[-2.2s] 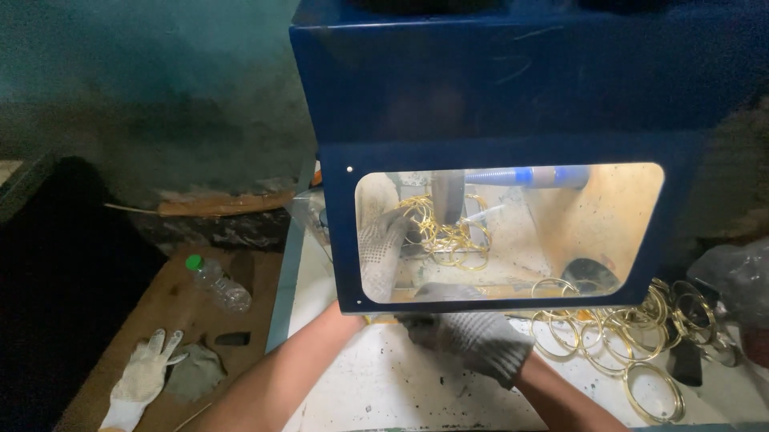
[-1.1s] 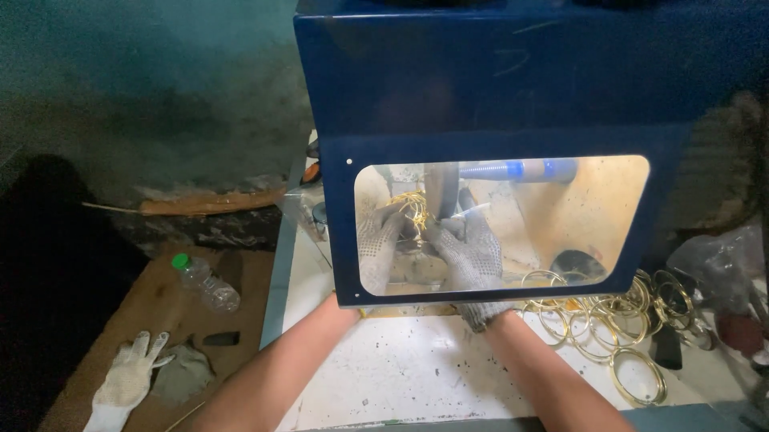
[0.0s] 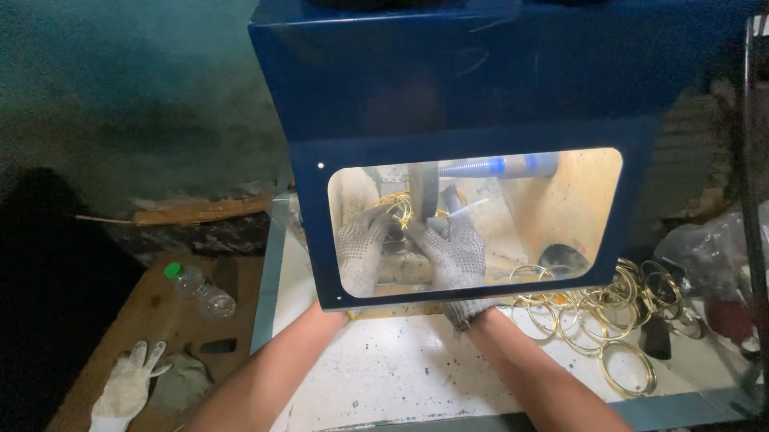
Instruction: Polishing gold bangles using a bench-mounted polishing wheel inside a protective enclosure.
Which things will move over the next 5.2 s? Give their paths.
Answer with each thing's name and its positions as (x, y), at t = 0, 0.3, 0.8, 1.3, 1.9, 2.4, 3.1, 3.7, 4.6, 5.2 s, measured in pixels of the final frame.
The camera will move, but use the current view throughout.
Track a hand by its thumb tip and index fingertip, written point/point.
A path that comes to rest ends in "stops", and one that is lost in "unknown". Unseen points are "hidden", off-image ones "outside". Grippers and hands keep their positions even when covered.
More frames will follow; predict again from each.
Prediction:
gold bangle: (401, 215) (404, 219) (405, 220) (401, 225) (403, 225) (404, 224) (406, 224) (417, 233) (416, 238) (426, 223)
left hand: (397, 215)/(391, 202) (389, 209)/(386, 201) (390, 206)/(387, 203) (395, 215)/(390, 216) (396, 213)/(392, 223) (397, 214)/(394, 222) (396, 216)/(395, 222) (397, 220)/(398, 206) (405, 227)/(410, 221) (419, 226)/(422, 227)
right hand: (405, 213)/(451, 188) (414, 216)/(459, 192) (411, 267)/(412, 237) (409, 289)/(418, 289) (426, 254)/(439, 251) (425, 255)/(440, 256) (417, 241)/(425, 244) (418, 238)/(418, 223) (422, 237)/(420, 228) (403, 248)/(409, 252)

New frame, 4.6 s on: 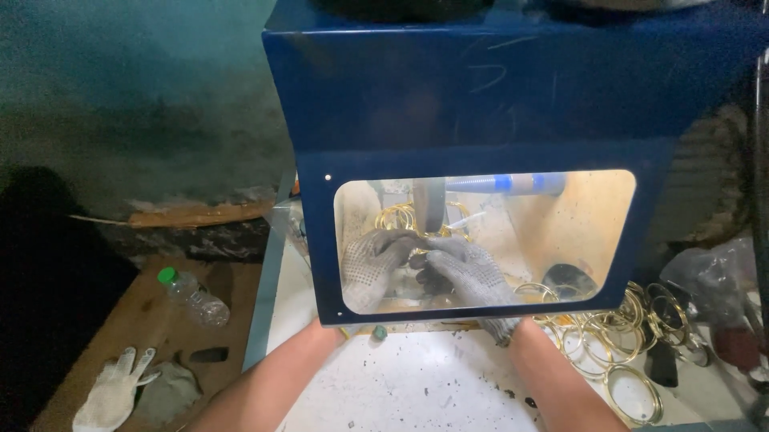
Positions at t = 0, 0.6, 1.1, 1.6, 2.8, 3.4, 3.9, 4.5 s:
gold bangle: (419, 252) (430, 238) (421, 243) (419, 239) (423, 244) (416, 245) stops
left hand: (409, 241)/(414, 235) (423, 240)/(426, 241) (415, 236)/(421, 224) (418, 241)/(420, 218) (415, 240)/(411, 214) (410, 228)/(407, 217) (410, 230)/(404, 219) (417, 238)/(409, 224)
right hand: (426, 252)/(423, 241) (405, 262)/(411, 266) (445, 233)/(442, 244) (416, 248)/(423, 244) (430, 241)/(423, 251) (422, 245)/(417, 250) (429, 235)/(428, 239) (397, 240)/(398, 234)

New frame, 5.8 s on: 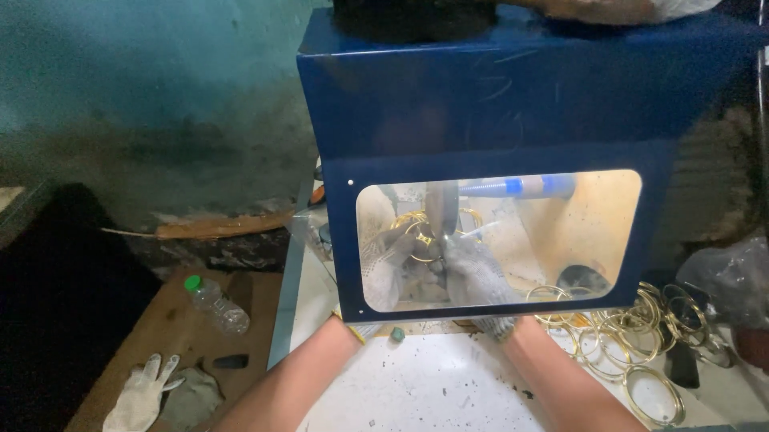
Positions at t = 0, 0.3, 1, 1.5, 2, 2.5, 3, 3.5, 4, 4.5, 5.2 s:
gold bangle: (425, 242) (425, 253) (426, 254) (440, 259) (425, 247) (427, 260) (437, 256) (432, 254) stops
left hand: (373, 249)/(369, 234) (369, 257)/(366, 243) (384, 264)/(383, 249) (436, 238)/(430, 223) (443, 234)/(438, 220) (435, 232)/(431, 216) (432, 245)/(426, 228) (434, 247)/(426, 227) (430, 242)/(426, 225) (426, 240)/(420, 224) (426, 236)/(419, 223)
right hand: (431, 243)/(430, 253) (424, 263)/(429, 270) (430, 254)/(438, 247) (445, 242)/(446, 242) (429, 256)/(437, 254) (427, 256)/(424, 255) (447, 254)/(443, 256) (442, 246)/(435, 248) (426, 244)/(419, 238) (431, 249)/(426, 250) (436, 244)/(435, 249)

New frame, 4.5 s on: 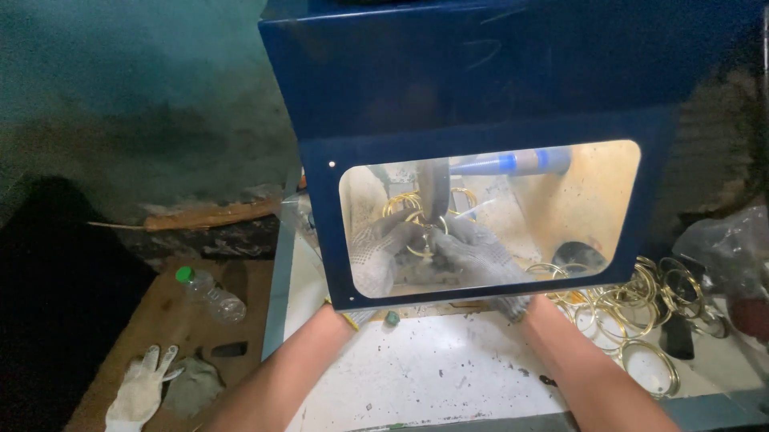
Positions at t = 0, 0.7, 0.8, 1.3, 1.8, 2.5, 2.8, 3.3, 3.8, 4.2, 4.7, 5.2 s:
left hand: (419, 220)/(414, 204) (419, 215)/(412, 202) (420, 216)/(413, 203) (416, 221)/(411, 206) (425, 231)/(422, 219) (427, 234)/(430, 225) (411, 240)/(421, 229) (419, 244)/(422, 239) (422, 249)/(426, 245) (422, 244)/(429, 239) (417, 251)/(426, 247) (407, 228)/(414, 214)
right hand: (426, 229)/(420, 230) (431, 224)/(430, 229) (424, 224)/(425, 232) (420, 247)/(415, 234) (405, 251)/(424, 218) (421, 253)/(424, 250) (418, 249)/(420, 249) (418, 239)/(419, 251) (421, 237)/(424, 246) (420, 239)/(423, 260) (419, 235)/(426, 259) (414, 238)/(418, 254)

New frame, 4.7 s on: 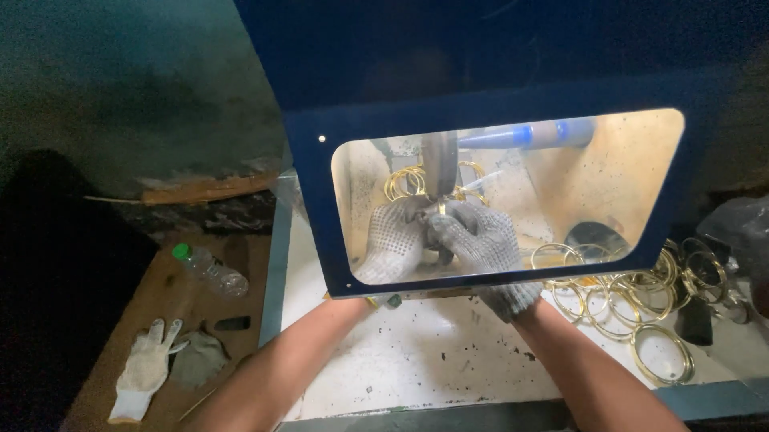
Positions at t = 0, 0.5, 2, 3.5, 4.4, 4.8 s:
left hand: (419, 226)/(429, 221) (408, 203)/(416, 187) (412, 209)/(408, 208) (420, 205)/(423, 188) (437, 214)/(425, 193) (421, 211)/(417, 201)
right hand: (421, 212)/(428, 237) (415, 215)/(420, 232) (421, 215)/(422, 227) (417, 209)/(422, 213) (456, 209)/(452, 207) (444, 212)/(442, 199)

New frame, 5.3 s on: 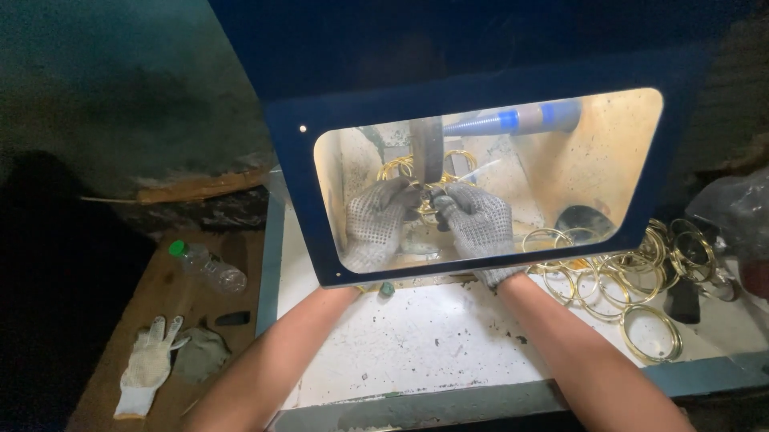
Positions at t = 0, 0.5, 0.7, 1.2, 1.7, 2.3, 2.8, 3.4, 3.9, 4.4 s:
gold bangle: (427, 192) (419, 197) (417, 197) (397, 194) (393, 191) (398, 186) (402, 189) (400, 191) (404, 195) (419, 203)
small green polishing compound block: (386, 289) (386, 289) (386, 289) (386, 289) (388, 288) (433, 184) (436, 185) (442, 187) hidden hidden
left hand: (414, 187)/(408, 177) (402, 187)/(401, 177) (399, 190)/(397, 179) (385, 177)/(391, 165) (347, 194)/(388, 170) (352, 195)/(379, 174) (359, 198)/(373, 179) (394, 172)/(393, 176) (409, 173)/(407, 164) (397, 195)/(408, 183)
right hand: (429, 193)/(436, 185) (424, 194)/(433, 188) (429, 191)/(439, 185) (401, 227)/(408, 210) (379, 268)/(381, 277) (422, 185)/(425, 193) (431, 194)/(427, 190) (425, 193)/(437, 199) (408, 252)/(410, 231) (428, 222)/(422, 216)

